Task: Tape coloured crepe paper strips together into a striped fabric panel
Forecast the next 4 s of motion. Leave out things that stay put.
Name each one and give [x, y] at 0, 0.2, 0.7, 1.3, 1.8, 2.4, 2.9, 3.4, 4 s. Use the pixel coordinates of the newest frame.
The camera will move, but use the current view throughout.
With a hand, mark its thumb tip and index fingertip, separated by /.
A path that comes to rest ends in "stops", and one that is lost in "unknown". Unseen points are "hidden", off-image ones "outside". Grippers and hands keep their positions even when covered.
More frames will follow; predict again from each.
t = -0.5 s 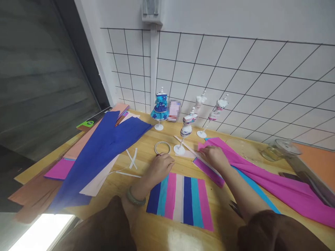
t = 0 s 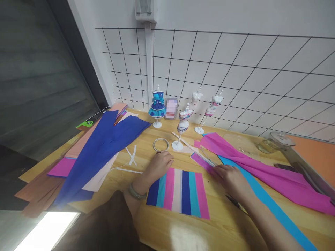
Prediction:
short pink crepe paper strip: [203, 162] [203, 162] [205, 162] [218, 185] [221, 189] [217, 189] [205, 190] stops
left hand: [173, 161]/[175, 162] [175, 165]/[174, 165] [175, 172]/[173, 171] [169, 169]/[171, 166] [169, 171]/[170, 168] [164, 174]/[168, 170] stops
right hand: [214, 170]/[213, 172] [213, 174]/[214, 178] [217, 173]/[214, 174] [228, 191]/[225, 197] [233, 200]/[229, 194] [226, 194]/[220, 182] [218, 203]/[215, 198] stops

